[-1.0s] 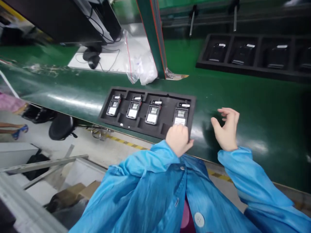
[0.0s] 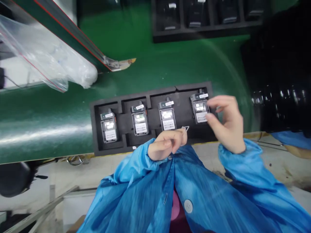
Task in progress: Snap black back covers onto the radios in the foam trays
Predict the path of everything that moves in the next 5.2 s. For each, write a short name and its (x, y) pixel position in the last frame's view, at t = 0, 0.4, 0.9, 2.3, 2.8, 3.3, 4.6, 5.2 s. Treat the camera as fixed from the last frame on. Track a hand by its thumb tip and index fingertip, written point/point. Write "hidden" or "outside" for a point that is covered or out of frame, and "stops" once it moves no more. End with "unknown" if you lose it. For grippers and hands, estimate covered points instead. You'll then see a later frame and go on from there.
thin white rectangular gasket: (185, 129) (185, 126) (194, 128) (201, 107) stops
thin white rectangular gasket: hidden hidden hidden (192, 108) (192, 108) (191, 107) (187, 100) hidden
left hand: (174, 146)/(174, 155) (171, 137)/(172, 148) (179, 127)/(187, 131) (194, 118)/(198, 112) (194, 119)/(199, 112) (195, 121)/(199, 111) (197, 119)/(200, 102) (163, 129)/(166, 116)
right hand: (207, 117)/(208, 106) (189, 128)/(190, 129) (198, 128)/(198, 130) (205, 104)/(207, 104) (211, 106)/(210, 100) (212, 116)/(206, 110) (205, 116)/(205, 104) (205, 112)/(206, 103)

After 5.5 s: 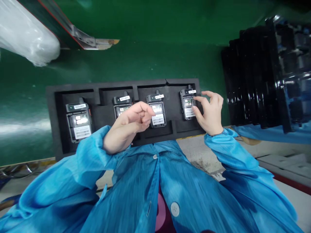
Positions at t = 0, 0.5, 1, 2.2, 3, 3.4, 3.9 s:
thin white rectangular gasket: hidden hidden hidden (150, 131) (157, 109) stops
left hand: (150, 127)/(154, 116) (148, 130)/(150, 123) (148, 135)/(154, 127) (137, 163)/(152, 156) (148, 127)/(154, 114) (149, 128)/(154, 114) (150, 128)/(155, 114)
right hand: (193, 107)/(195, 98) (197, 111)/(196, 100) (192, 112)/(191, 102) (154, 132)/(155, 132) (160, 104)/(161, 103) (160, 106)/(161, 104) (169, 118)/(161, 113)

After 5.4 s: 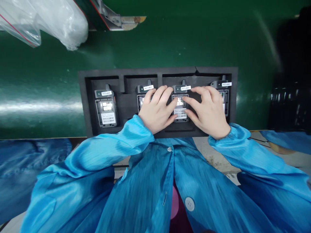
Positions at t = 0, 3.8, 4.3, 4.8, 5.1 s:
right hand: (186, 111)/(184, 99) (204, 102)/(202, 92) (204, 102)/(201, 92) (211, 99)/(207, 90) (207, 101)/(203, 91)

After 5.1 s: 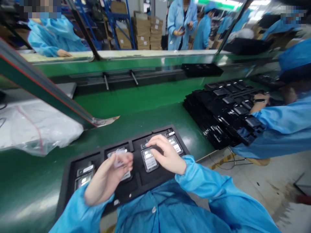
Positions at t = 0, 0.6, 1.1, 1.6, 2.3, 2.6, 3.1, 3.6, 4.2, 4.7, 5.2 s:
bunch of thin white gaskets: (118, 159) (125, 165) (125, 168) (122, 173) (91, 174) (65, 183) (94, 177) (116, 176) (116, 176) (117, 168) (119, 166)
thin white rectangular gasket: hidden hidden hidden (129, 168) (128, 159) (122, 170) (125, 164) stops
left hand: (119, 151)/(127, 160) (120, 157)/(139, 167) (129, 172)/(138, 178) (121, 168)/(129, 168) (89, 170)/(95, 174) (67, 183)/(78, 167) (102, 176)/(111, 179) (115, 179)/(119, 172) (116, 179)/(119, 171) (116, 173)/(119, 163) (116, 173)/(120, 165)
right hand: (153, 149)/(148, 145) (141, 157)/(137, 154) (135, 165)/(137, 164) (132, 166)/(128, 168) (131, 158)/(131, 158) (125, 165)/(125, 166) (126, 159)/(127, 160) (126, 158)/(127, 159) (134, 168)/(128, 166) (131, 166)/(127, 158) (132, 171)/(128, 166)

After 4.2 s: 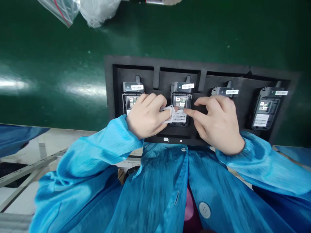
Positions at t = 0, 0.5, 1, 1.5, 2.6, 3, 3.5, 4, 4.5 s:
bunch of thin white gaskets: (169, 114) (171, 105) (173, 103) (179, 125) (213, 117) (139, 101) (103, 108) (80, 112) (107, 107)
thin white rectangular gasket: hidden hidden hidden hidden (209, 146) (189, 135) (189, 134) (133, 126) (131, 107)
left hand: (169, 117)/(172, 109) (170, 110)/(175, 99) (169, 110)/(173, 101) (187, 134)/(186, 135) (218, 123)/(221, 102) (124, 97)/(129, 72) (116, 107)/(113, 97) (109, 117)/(112, 105) (126, 125)/(132, 112)
right hand: (195, 117)/(186, 110) (192, 112)/(188, 98) (191, 120)/(185, 109) (195, 135)/(186, 117) (222, 114)/(224, 100) (193, 128)/(196, 123) (196, 130)/(198, 130) (151, 116)/(152, 118) (146, 105)/(147, 107)

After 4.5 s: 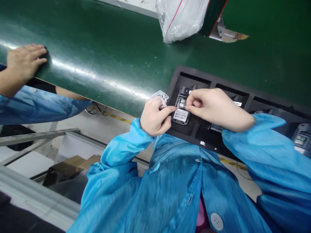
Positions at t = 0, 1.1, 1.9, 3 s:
bunch of thin white gaskets: (160, 98) (165, 100) (167, 97) (166, 90)
left hand: (169, 117)/(177, 108) (172, 118)/(180, 107) (175, 116)/(180, 103) (173, 107)/(180, 97)
right hand: (191, 106)/(190, 107) (195, 102)/(191, 97) (198, 115)/(190, 105) (199, 111)/(190, 99)

